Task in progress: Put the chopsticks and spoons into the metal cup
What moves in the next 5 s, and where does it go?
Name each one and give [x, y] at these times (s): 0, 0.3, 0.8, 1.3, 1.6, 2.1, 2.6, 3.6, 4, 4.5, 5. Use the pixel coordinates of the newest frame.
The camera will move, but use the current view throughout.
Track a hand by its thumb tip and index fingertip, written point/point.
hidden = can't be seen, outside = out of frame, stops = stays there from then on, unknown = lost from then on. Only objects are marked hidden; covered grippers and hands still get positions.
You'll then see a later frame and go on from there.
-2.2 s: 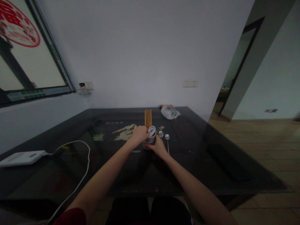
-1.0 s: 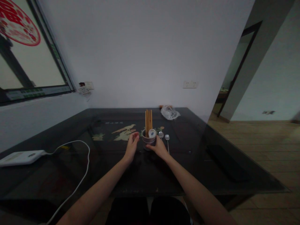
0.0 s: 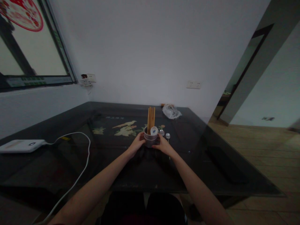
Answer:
large metal spoon: [162, 133] [162, 133] [162, 133] [161, 136] [162, 136] [160, 136] [162, 136] [162, 113] [146, 119] [143, 124] [144, 126]
left hand: [146, 142]/[147, 133] [146, 143]/[147, 133] [149, 145]/[147, 133] [152, 144]/[148, 134] stops
right hand: [152, 146]/[154, 134] [161, 137]/[162, 130] [166, 137]/[166, 138] [160, 139]/[163, 139] [162, 140]/[165, 139] [163, 139]/[164, 139] [164, 137]/[164, 139] [160, 119]/[161, 120] [146, 125]/[146, 126] [146, 129]/[147, 130] [146, 130]/[147, 131]

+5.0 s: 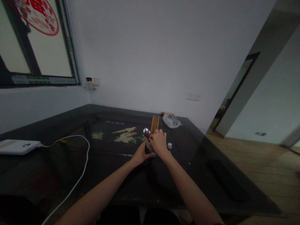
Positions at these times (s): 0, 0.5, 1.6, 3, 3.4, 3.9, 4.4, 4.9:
metal cup: [150, 149] [152, 148] [155, 148] [158, 150] [158, 150] [158, 150] [158, 150] [154, 149]
long slim metal spoon: [170, 148] [170, 148] [170, 150] [171, 142] [166, 135] [160, 138] [154, 132] [149, 130]
left hand: [154, 155]/[151, 142] [154, 154]/[151, 141] [154, 154]/[151, 143] [144, 143]/[142, 139] [155, 148]/[155, 147] [155, 149]/[156, 147] [150, 141]/[149, 141] [143, 132]/[142, 132]
right hand: [149, 138]/[150, 139] [154, 135]/[155, 137] [168, 150]/[171, 149] [168, 139]/[169, 142] [160, 137]/[161, 140] [155, 143]/[156, 145] [162, 138]/[161, 138] [155, 149]/[159, 138]

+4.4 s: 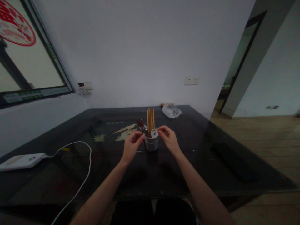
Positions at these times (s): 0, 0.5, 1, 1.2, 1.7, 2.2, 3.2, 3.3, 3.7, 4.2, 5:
long slim metal spoon: [141, 126] [134, 126] [142, 110] [146, 113] [148, 119] [147, 122] [146, 117] [146, 117] [148, 121] stops
left hand: [145, 136]/[144, 136] [136, 128]/[136, 128] [145, 111]/[144, 114] [148, 115]/[147, 116] [148, 120]/[147, 123] [147, 123]/[146, 124] [145, 118]/[145, 119] [145, 117]/[145, 119] [148, 122]/[147, 124] [149, 125]/[146, 122] [143, 118]/[144, 115]
right hand: [157, 131]/[158, 131] [154, 143]/[157, 131] [152, 148]/[154, 134] stops

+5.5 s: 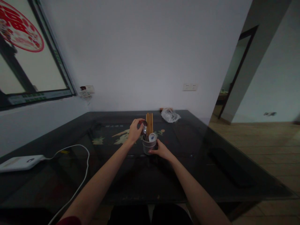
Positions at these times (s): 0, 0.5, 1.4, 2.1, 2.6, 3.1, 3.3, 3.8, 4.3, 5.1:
left hand: [142, 124]/[144, 120] [146, 127]/[145, 128] [147, 132]/[146, 132] [146, 122]/[145, 124] [147, 125]/[146, 125] [147, 128]/[144, 130] [146, 128]/[144, 128] [135, 133]/[136, 138] [142, 142]/[142, 143] [144, 146]/[147, 143]

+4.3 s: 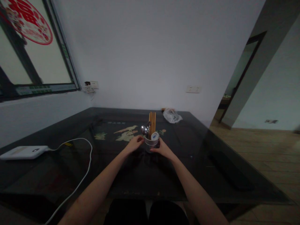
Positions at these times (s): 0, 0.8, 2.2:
metal cup: [151, 144] [152, 144] [173, 144]
white ceramic spoon: [155, 136] [155, 136] [178, 137]
large metal spoon: [144, 131] [144, 131] [167, 129]
long slim metal spoon: [149, 128] [149, 128] [171, 126]
bunch of wooden chopsticks: [152, 124] [152, 124] [175, 124]
left hand: [144, 140]/[144, 141] [146, 144]/[149, 141] [153, 151]/[157, 147]
right hand: [150, 151]/[153, 138] [149, 150]/[153, 137] [172, 147]/[173, 137]

